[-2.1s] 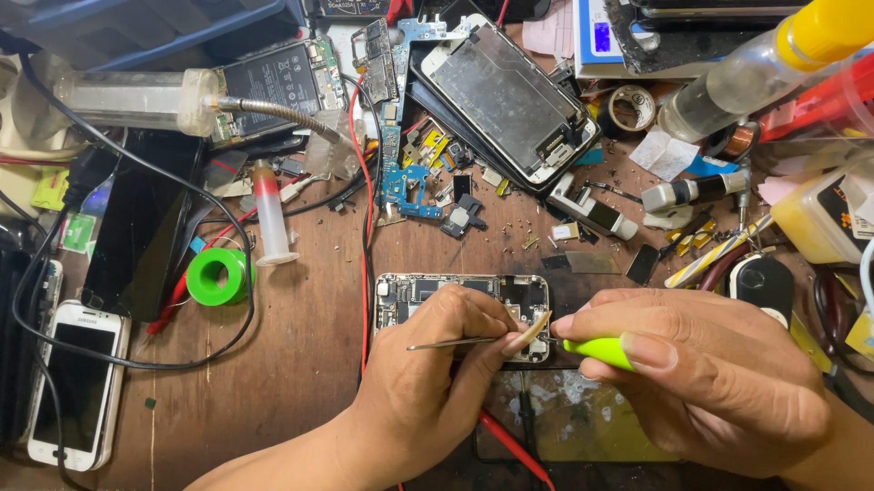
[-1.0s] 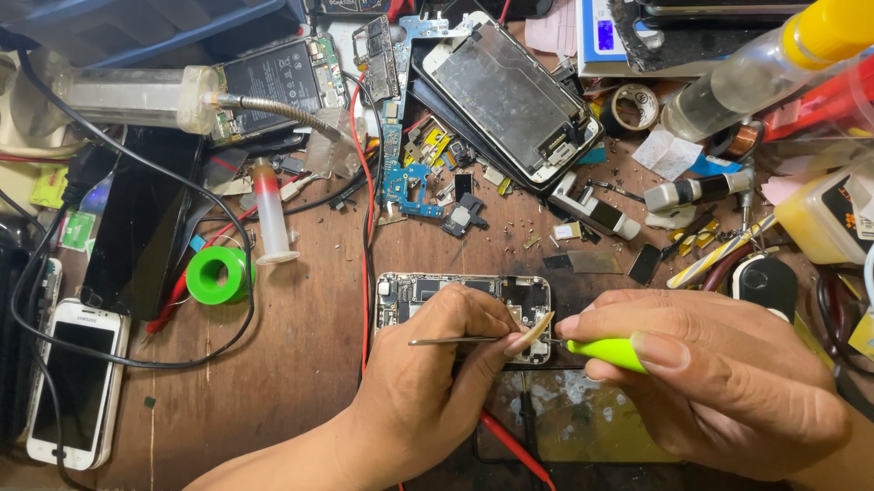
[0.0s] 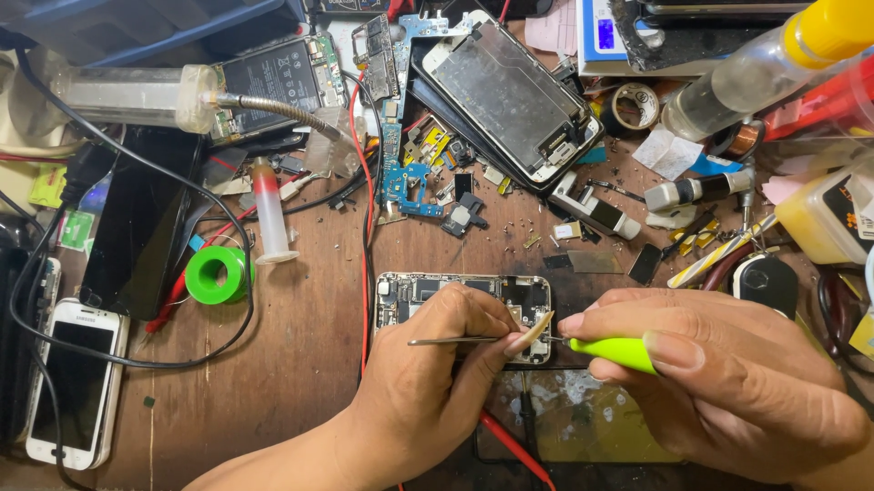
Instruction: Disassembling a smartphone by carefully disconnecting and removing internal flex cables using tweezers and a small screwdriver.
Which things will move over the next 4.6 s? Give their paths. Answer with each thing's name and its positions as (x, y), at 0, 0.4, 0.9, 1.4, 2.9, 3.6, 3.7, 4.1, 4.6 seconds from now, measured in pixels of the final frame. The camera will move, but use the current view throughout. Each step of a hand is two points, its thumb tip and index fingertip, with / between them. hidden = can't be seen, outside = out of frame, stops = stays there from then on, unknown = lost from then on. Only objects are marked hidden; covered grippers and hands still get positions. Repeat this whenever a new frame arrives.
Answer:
small neon green screwdriver: (623, 353) (616, 353) (607, 364) (602, 378) (595, 354) (598, 347) (621, 349) (696, 295) (667, 314)
right hand: (599, 370)/(646, 332) (595, 366)/(643, 333) (590, 381)/(632, 361) (632, 412)/(602, 393) (559, 389)/(613, 357) (579, 383)/(617, 347) (588, 384)/(641, 343) (652, 308)/(800, 259) (621, 328)/(688, 287)

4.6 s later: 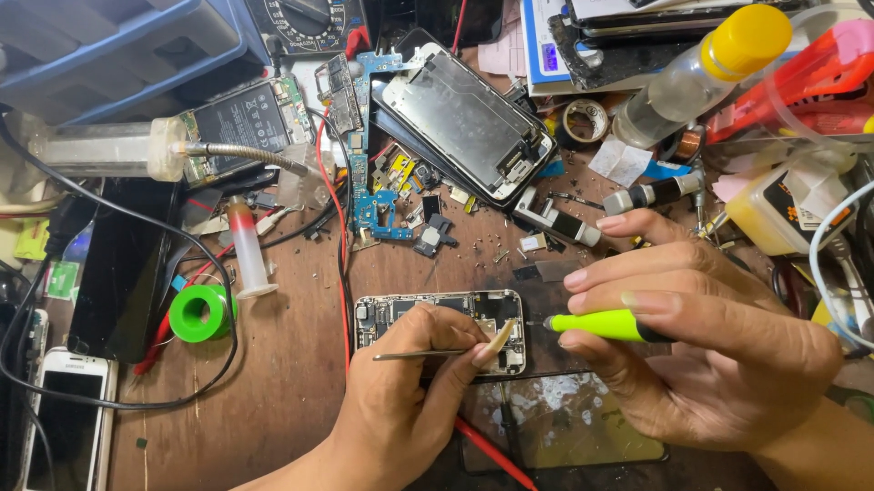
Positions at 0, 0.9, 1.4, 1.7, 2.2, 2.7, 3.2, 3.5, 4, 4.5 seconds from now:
small neon green screwdriver: (606, 325) (684, 288) (671, 274) (659, 275) (614, 265) (602, 263) (594, 272) (588, 273) (594, 273) (596, 261)
metal tweezers: (429, 353) (216, 445) (362, 268) (356, 263) (360, 261) (355, 266) (353, 266) (351, 268) (343, 263) (343, 263)
left hand: (483, 350)/(464, 351) (297, 387)/(282, 379) (360, 265)/(367, 232) (353, 268)/(352, 251) (361, 268)/(362, 249) (365, 273)/(361, 251) (371, 272)/(357, 256) (369, 274)/(356, 256) (438, 381)/(431, 305) (446, 377)/(446, 316)
right hand: (571, 339)/(619, 299) (645, 289)/(768, 242) (650, 272)/(773, 230) (637, 278)/(748, 246) (598, 276)/(670, 258) (585, 281)/(649, 246) (576, 293)/(632, 258) (573, 289)/(619, 255) (571, 297)/(629, 262) (577, 285)/(636, 259)

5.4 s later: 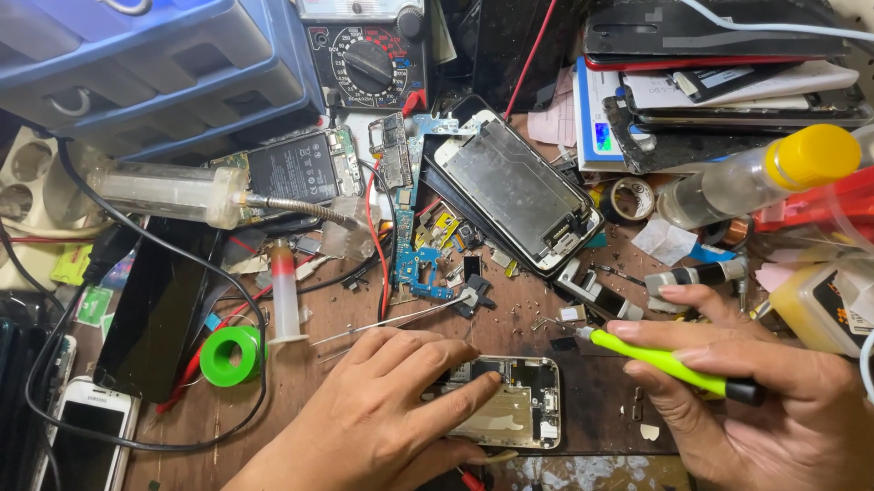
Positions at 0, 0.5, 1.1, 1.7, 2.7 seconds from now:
small neon green screwdriver: (653, 359) (633, 354) (641, 348) (653, 350) (671, 346)
right hand: (638, 373)/(673, 361) (631, 376)/(660, 360) (633, 358)/(659, 356) (640, 362)/(678, 347) (642, 343)/(651, 299)

